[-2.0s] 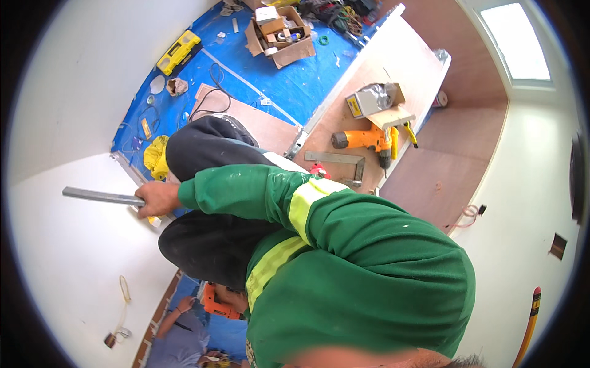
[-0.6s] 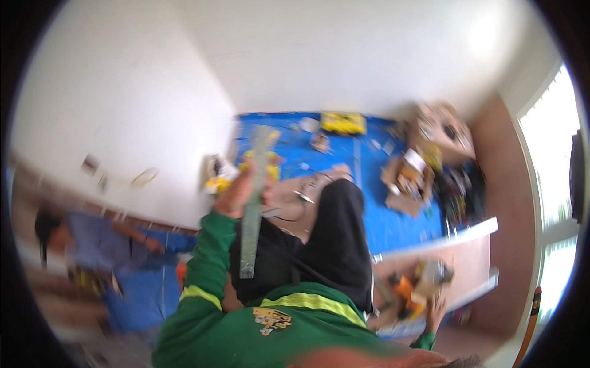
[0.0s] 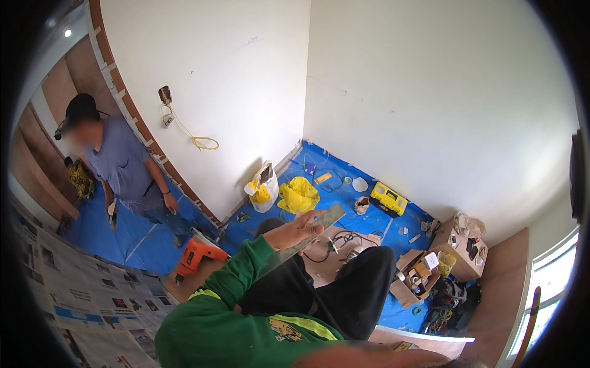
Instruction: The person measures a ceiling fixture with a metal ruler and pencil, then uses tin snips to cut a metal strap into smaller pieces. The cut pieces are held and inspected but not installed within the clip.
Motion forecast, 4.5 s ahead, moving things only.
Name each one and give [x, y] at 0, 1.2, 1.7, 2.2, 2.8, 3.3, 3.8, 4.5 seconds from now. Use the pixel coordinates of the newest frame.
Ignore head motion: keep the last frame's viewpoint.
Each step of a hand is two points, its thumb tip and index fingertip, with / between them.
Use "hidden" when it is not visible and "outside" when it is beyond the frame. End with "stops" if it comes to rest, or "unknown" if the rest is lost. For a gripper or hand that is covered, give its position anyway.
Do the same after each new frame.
galvanized metal angle strip: [301, 241] [280, 245] [282, 239] [301, 231] [339, 245] [327, 243] stops
yellow-handled tin snips: hidden [441, 240] [360, 228] [387, 266] [372, 296] [368, 278] [367, 274] [365, 272]
left hand: [321, 227]/[326, 216] [270, 236]/[273, 230] [270, 231]/[262, 227] [342, 233]/[337, 219] [375, 257]/[375, 240] [373, 244]/[366, 237] [371, 245]/[363, 238] [372, 243]/[361, 239]
right hand: [424, 328]/[433, 329] [427, 254]/[429, 242] [357, 225]/[354, 227] [371, 285]/[375, 272] [362, 312]/[372, 301] [356, 298]/[367, 285] [357, 293]/[368, 282] [356, 289]/[366, 285]

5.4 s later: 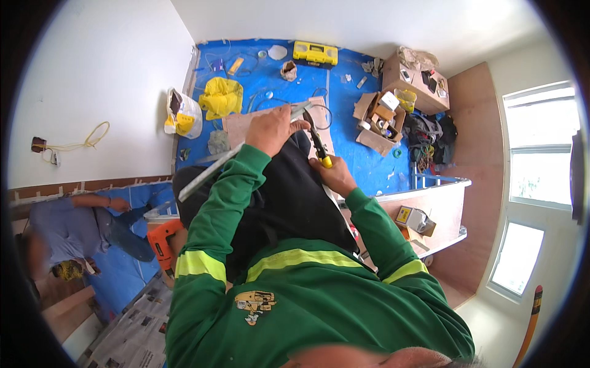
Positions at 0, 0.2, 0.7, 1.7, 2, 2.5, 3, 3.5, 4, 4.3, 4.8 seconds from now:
galvanized metal angle strip: [243, 149] [241, 152] [234, 152] [251, 129] [255, 121] [265, 116] [276, 115] [268, 116] [284, 107] [268, 116] [210, 145]
yellow-handled tin snips: [318, 144] [318, 146] [305, 126] [356, 194] [357, 189] [356, 191] [355, 196] [355, 189] [352, 192] [351, 200] [342, 182]
left hand: [309, 125]/[285, 115] [300, 126]/[283, 114] [281, 112]/[265, 110] [295, 155]/[293, 147] [293, 155]/[292, 148] [299, 156]/[300, 150] [304, 156]/[305, 151] [301, 154]/[304, 147] [307, 150]/[305, 146] [305, 152]/[302, 152] [260, 133]/[258, 126]
right hand: [312, 162]/[320, 171] [312, 164]/[323, 174] [301, 144]/[308, 150] [362, 216]/[367, 202] [364, 215]/[370, 201] [364, 216]/[368, 202] [363, 221]/[361, 206] [358, 216]/[363, 212] [352, 213]/[359, 212] [357, 226]/[362, 223] [342, 212]/[350, 198]

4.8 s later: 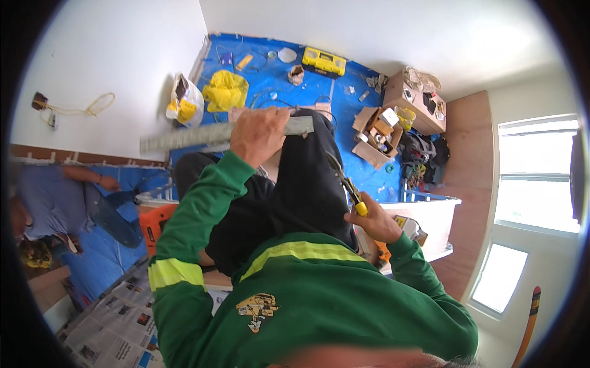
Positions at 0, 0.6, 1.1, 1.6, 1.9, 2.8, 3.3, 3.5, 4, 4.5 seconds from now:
galvanized metal angle strip: [227, 133] [222, 134] [225, 146] [222, 146] [224, 144] [212, 140] [287, 109] [299, 105] [283, 108] [242, 93]
yellow-handled tin snips: [349, 188] [318, 129] [308, 136] [301, 113] [290, 132] [349, 130] [312, 97] [330, 99] [328, 130] [318, 151]
left hand: [279, 129]/[279, 122] [243, 113]/[233, 104] [258, 120]/[243, 108] [243, 128]/[227, 117] [243, 132]/[226, 123] [230, 89]/[236, 98] [271, 173]/[311, 170] [270, 154]/[262, 114] [283, 140]/[275, 116] [261, 107]/[258, 94]
right hand: [347, 216]/[355, 204] [327, 150]/[347, 122] [309, 161]/[324, 141] [321, 125]/[328, 106] [308, 150]/[313, 129] [342, 155]/[333, 147] [295, 115]/[281, 112] [297, 119]/[293, 109] [314, 160]/[320, 130] [332, 177]/[323, 142]

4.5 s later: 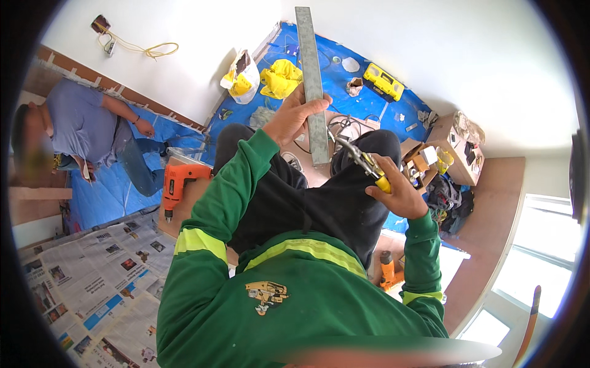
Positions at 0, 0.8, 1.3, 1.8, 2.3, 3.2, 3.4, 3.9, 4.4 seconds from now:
galvanized metal angle strip: [313, 85] [352, 94] [365, 96] [382, 103] [385, 104] [391, 121] [389, 128] [314, 32] [331, 28]
yellow-handled tin snips: [365, 163] [367, 193] [369, 188] [369, 189] [369, 185] [367, 201] [367, 209] [369, 171] [370, 157]
left hand: [327, 104]/[326, 90] [371, 108]/[368, 102] [381, 107]/[381, 102] [394, 120]/[395, 114] [399, 118]/[398, 116] [404, 138]/[396, 134] [398, 146]/[390, 142] [343, 28]/[326, 30] [365, 28]/[340, 24]
right hand: [370, 190]/[372, 155] [378, 213]/[378, 186] [377, 212]/[377, 181] [376, 211]/[376, 181] [370, 199]/[375, 184] [367, 214]/[370, 211] [370, 221]/[375, 214] [362, 203]/[371, 184] [359, 185]/[368, 170]

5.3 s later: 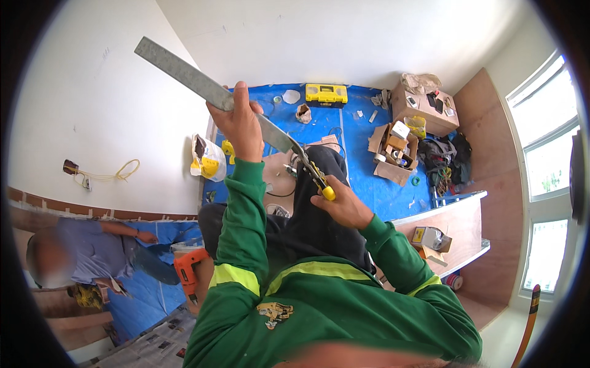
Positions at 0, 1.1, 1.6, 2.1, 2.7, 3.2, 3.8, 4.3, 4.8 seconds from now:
galvanized metal angle strip: [219, 97] [242, 107] [240, 89] [232, 106] [205, 113] [210, 117] [231, 121] [176, 133] [262, 147]
yellow-handled tin snips: [315, 176] [319, 164] [314, 158] [310, 179] [297, 185] [296, 189] [319, 203] [342, 171] [355, 165]
left hand: [242, 83]/[228, 88] [242, 81]/[231, 84] [257, 85]/[245, 85] [253, 117]/[244, 114] [227, 115]/[221, 111] [232, 117]/[223, 116] [252, 137]/[241, 123] [187, 123]/[171, 113] [261, 160]/[257, 140]
right hand: [315, 200]/[323, 188] [311, 183]/[325, 186] [321, 176]/[329, 175] [320, 198]/[330, 184] [313, 206]/[314, 184] [306, 209]/[315, 195] [328, 223]/[328, 226] [340, 193]/[337, 187] [348, 187]/[343, 179]

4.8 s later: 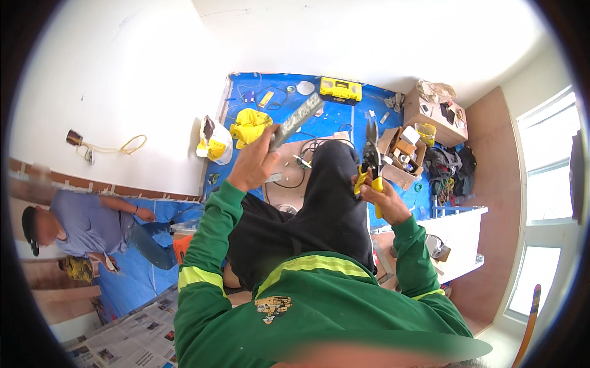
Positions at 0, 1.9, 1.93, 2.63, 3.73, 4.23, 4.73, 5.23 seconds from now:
galvanized metal angle strip: [281, 136] [278, 188] [277, 189] [272, 188] [253, 162] [249, 147] [240, 163] [261, 146]
yellow-handled tin snips: [371, 166] [347, 195] [346, 194] [339, 180] [326, 162] [317, 147] [315, 152] [321, 147]
left hand: [278, 150]/[276, 129] [320, 167]/[309, 163] [321, 167]/[309, 163] [318, 152]/[304, 158] [309, 133]/[291, 135] [306, 129]/[281, 122] [290, 131]/[275, 124] [294, 136]/[283, 123]
right hand: [362, 187]/[356, 178] [352, 220]/[355, 199] [353, 220]/[355, 198] [341, 204]/[348, 187] [320, 178]/[328, 177] [311, 167]/[318, 168] [309, 170]/[315, 170] [323, 164]/[330, 164]

